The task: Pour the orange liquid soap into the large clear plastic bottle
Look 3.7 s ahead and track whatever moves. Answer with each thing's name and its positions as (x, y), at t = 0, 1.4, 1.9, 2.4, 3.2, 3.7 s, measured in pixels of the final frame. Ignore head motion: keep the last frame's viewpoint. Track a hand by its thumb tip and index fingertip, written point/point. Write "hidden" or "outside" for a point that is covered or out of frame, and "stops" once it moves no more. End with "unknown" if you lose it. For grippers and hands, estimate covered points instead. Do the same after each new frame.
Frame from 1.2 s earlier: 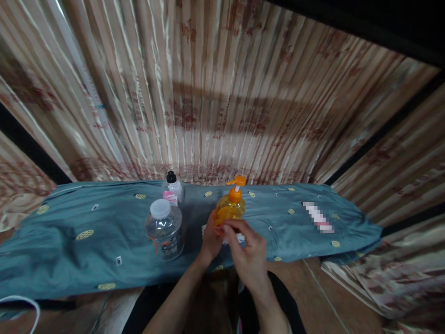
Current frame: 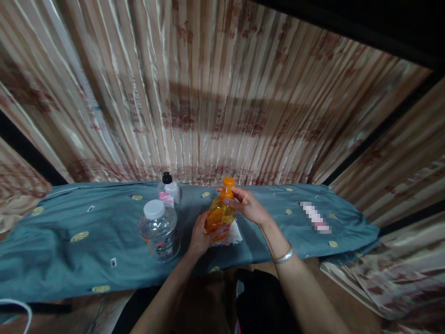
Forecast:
orange pump dispenser with tube: (228, 188) (231, 187) (231, 186) (234, 186) (305, 136) (302, 161)
right hand: (221, 200)/(218, 196) (218, 200)/(224, 191) (219, 196)/(228, 190) (221, 195)/(226, 191) (273, 155)/(275, 152) (281, 166)/(288, 159)

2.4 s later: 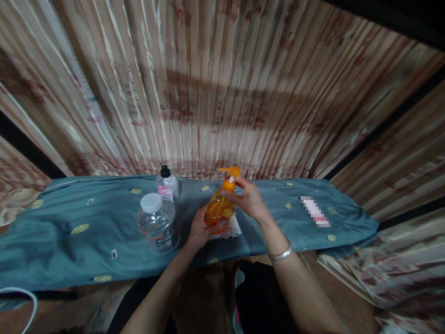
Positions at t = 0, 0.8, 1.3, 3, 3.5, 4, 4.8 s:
orange pump dispenser with tube: (232, 179) (296, 134) (299, 157) (258, 208) stops
right hand: (219, 189)/(225, 185) (273, 147)/(276, 144) (282, 160)/(289, 153) (236, 211)/(245, 185) (158, 207)/(163, 195) (139, 208)/(161, 198) (145, 213)/(159, 200)

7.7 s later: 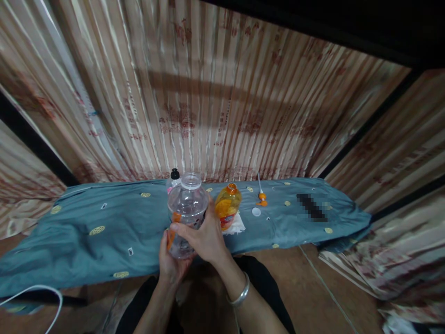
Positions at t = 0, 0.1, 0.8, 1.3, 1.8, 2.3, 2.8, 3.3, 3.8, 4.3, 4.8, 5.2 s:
large clear plastic bottle: (187, 215) (186, 217) (186, 216) (191, 222) (188, 225) (184, 226) (183, 225) (182, 227) (181, 228) (179, 228) stops
left hand: (168, 228)/(179, 225) (169, 231)/(179, 225) (167, 230)/(179, 223) (172, 233)/(179, 227) (169, 235)/(172, 230) (166, 237)/(169, 230) (164, 236)/(163, 229) (166, 240)/(159, 227) (164, 241)/(156, 230) (161, 239)/(153, 226) (161, 242)/(149, 227) (162, 243)/(152, 229)
right hand: (169, 226)/(196, 190) (177, 237)/(207, 191) (222, 219)/(226, 201) (221, 214)/(230, 202) (220, 214)/(227, 197) (219, 214)/(228, 196) (216, 215)/(224, 200) stops

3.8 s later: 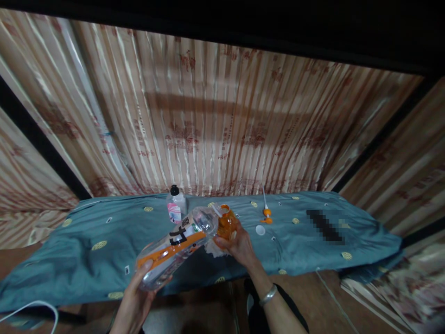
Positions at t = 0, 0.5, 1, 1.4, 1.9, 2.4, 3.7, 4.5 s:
large clear plastic bottle: (178, 247) (175, 248) (174, 247) (172, 245) (171, 245) (169, 243) (170, 241) (178, 238)
left hand: (160, 262)/(153, 248) (155, 260)/(150, 244) (154, 264)/(146, 245) (155, 266)/(149, 247) (155, 264)/(147, 246) (156, 263)/(152, 249) (156, 263)/(144, 242) (164, 261)/(145, 238)

